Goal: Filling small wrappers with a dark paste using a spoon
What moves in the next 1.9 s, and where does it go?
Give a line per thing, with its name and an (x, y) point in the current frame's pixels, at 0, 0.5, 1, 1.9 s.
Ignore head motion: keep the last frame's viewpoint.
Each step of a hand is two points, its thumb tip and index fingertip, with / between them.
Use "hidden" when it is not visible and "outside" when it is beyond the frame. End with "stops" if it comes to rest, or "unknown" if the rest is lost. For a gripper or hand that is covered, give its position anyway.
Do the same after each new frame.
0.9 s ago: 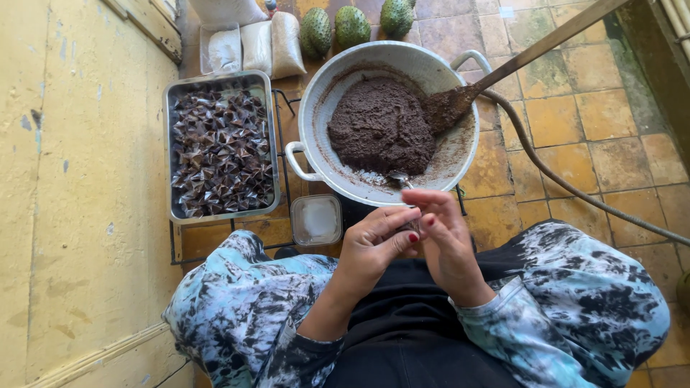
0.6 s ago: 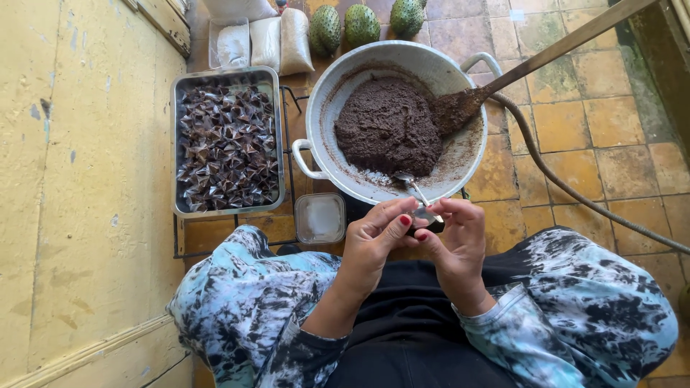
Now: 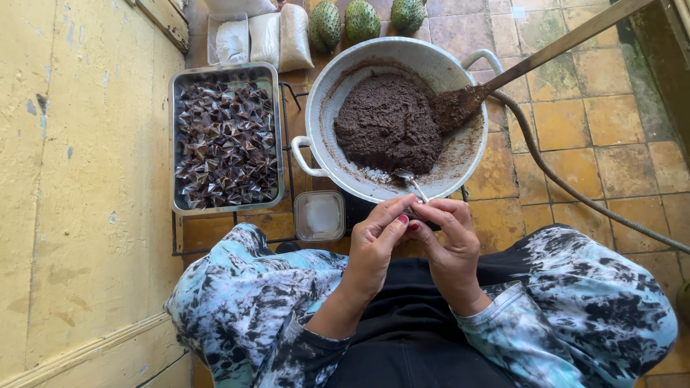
small clear wrapper with dark paste: (415, 219) (419, 222) (421, 231) (425, 230)
left hand: (405, 216)/(410, 196) (399, 211)/(412, 196) (408, 218)/(413, 215) (412, 218)/(415, 216)
right hand: (412, 223)/(419, 201) (428, 213)/(424, 201) (429, 217)/(422, 213) (437, 208)/(431, 211)

